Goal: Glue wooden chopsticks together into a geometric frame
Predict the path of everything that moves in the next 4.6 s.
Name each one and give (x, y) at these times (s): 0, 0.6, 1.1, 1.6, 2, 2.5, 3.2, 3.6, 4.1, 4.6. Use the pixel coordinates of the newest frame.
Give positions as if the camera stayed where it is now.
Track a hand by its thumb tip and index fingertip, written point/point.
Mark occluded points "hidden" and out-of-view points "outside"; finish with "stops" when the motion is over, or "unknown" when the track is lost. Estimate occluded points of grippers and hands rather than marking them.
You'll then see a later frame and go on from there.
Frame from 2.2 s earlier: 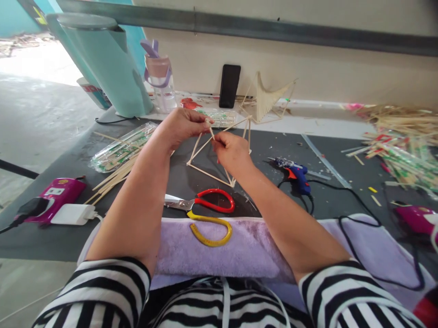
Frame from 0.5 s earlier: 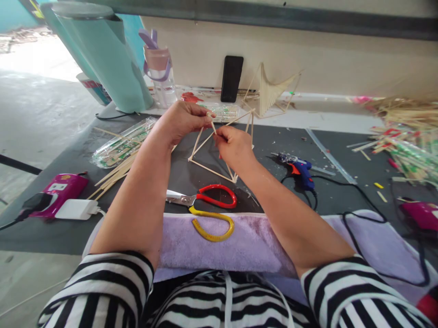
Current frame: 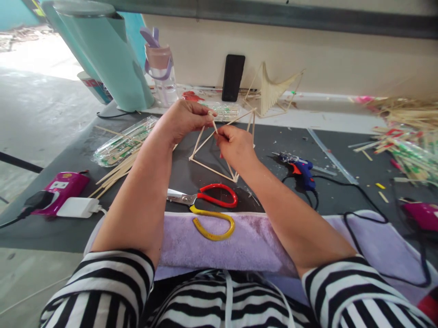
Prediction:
right hand: (217, 135)/(214, 142) (245, 111)/(242, 124) (269, 110)/(260, 123) (257, 102)/(253, 104) (251, 105)/(246, 103) (253, 104)/(245, 104) stops

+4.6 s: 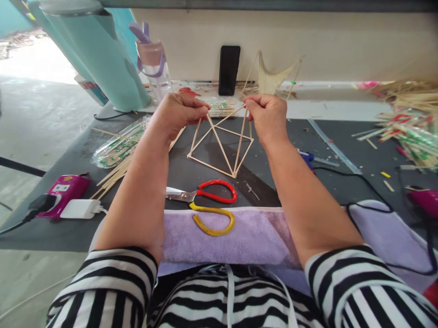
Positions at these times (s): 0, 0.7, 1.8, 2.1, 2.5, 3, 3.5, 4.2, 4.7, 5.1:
right hand: (246, 94)/(239, 97) (245, 95)/(239, 98) (211, 133)/(213, 136) (210, 132)/(211, 139) (210, 132)/(211, 139) (210, 132)/(211, 139) (211, 131)/(211, 139) (211, 132)/(211, 139) (210, 130)/(212, 139) (210, 134)/(212, 138)

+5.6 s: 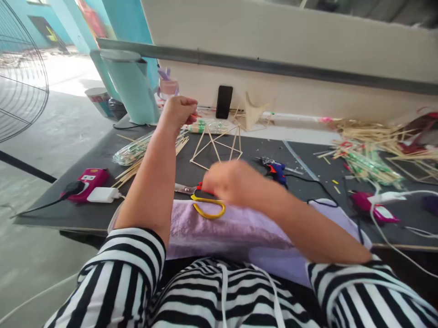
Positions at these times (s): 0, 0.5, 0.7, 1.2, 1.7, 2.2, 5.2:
left hand: (195, 107)/(198, 104) (182, 130)/(186, 129) (180, 143)/(183, 141) (190, 161)/(191, 160) (189, 165)/(189, 162) (186, 163)/(187, 162) unknown
right hand: (210, 189)/(211, 194) (271, 217)/(266, 222) (245, 194)/(244, 193) (239, 183)/(238, 182) (238, 187)/(237, 183) (238, 186)/(237, 185) (201, 203)/(195, 190)

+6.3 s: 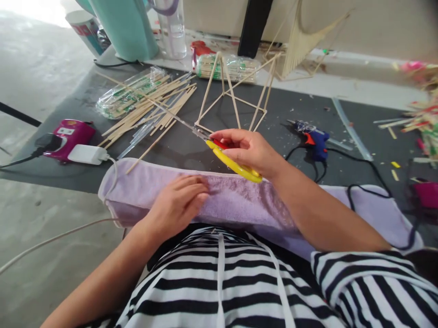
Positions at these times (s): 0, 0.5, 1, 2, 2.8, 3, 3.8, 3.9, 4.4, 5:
wooden chopstick open frame: (234, 98) (234, 98) (234, 98) (234, 108) (234, 109) (234, 109) (234, 108) (241, 108) (237, 106) (236, 105)
red and yellow handled scissors: (218, 149) (212, 163) (209, 166) (217, 170) stops
left hand: (204, 196)/(211, 190) (195, 194)/(205, 190) (185, 56)/(196, 41) (195, 125)/(198, 123) (199, 124)/(199, 123) (199, 124)/(199, 123) (197, 92)/(200, 86) (199, 93)/(202, 89) (195, 129)/(199, 126) (195, 126)/(199, 122)
right hand: (221, 155)/(210, 140) (218, 172)/(211, 155) (216, 173)/(208, 156) (266, 120)/(262, 114) (251, 146)/(245, 139) (246, 149)/(244, 143) (247, 151)/(249, 144) (246, 152)/(248, 145) (245, 150)/(247, 146) (246, 147)/(245, 145)

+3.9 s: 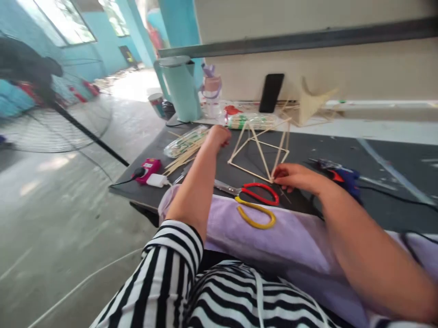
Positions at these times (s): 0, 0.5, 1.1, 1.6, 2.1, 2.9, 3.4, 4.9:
wooden chopstick open frame: (260, 150) (257, 148) (256, 148) (255, 147) (253, 148) (257, 145) (257, 145) (251, 148)
left hand: (228, 141)/(230, 138) (223, 165)/(227, 162) (224, 162)/(227, 160) (225, 154)/(228, 153) (224, 147)/(227, 146) (231, 130)/(234, 127) (235, 130)/(235, 138) (244, 138)/(244, 127)
right hand: (267, 184)/(269, 178) (266, 182)/(268, 178) (268, 180)/(267, 177) (268, 174)/(267, 175) (275, 173)/(274, 174) (282, 164)/(280, 161) (282, 159)/(276, 159) (260, 139)/(258, 139)

